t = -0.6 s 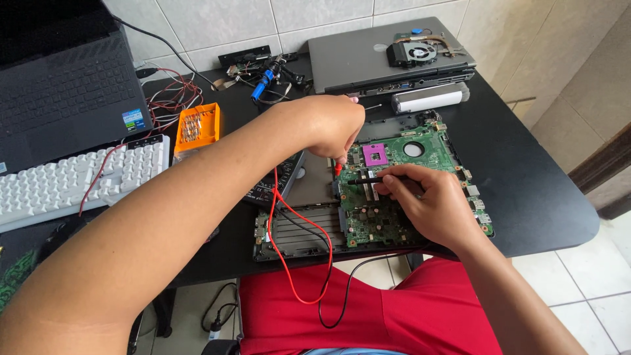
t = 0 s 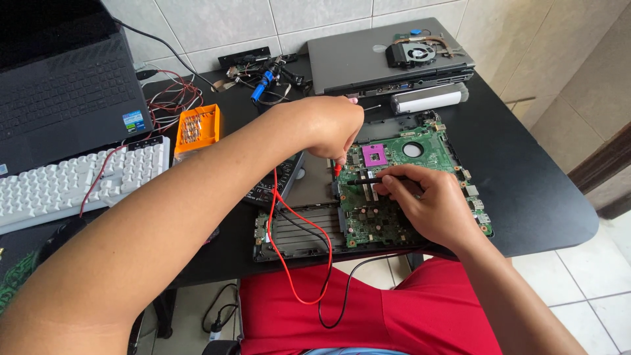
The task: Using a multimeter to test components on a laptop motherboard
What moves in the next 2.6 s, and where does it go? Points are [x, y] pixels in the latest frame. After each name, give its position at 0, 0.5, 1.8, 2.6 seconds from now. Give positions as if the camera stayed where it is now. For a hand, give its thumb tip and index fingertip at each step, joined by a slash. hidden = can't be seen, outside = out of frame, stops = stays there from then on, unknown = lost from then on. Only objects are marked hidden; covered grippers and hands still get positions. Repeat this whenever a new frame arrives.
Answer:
red multimeter probe: [338, 167] [339, 166] [339, 165] [337, 141]
left hand: [341, 170]/[338, 160] [341, 170]/[337, 161] [340, 168]/[337, 157] [332, 130]/[331, 143]

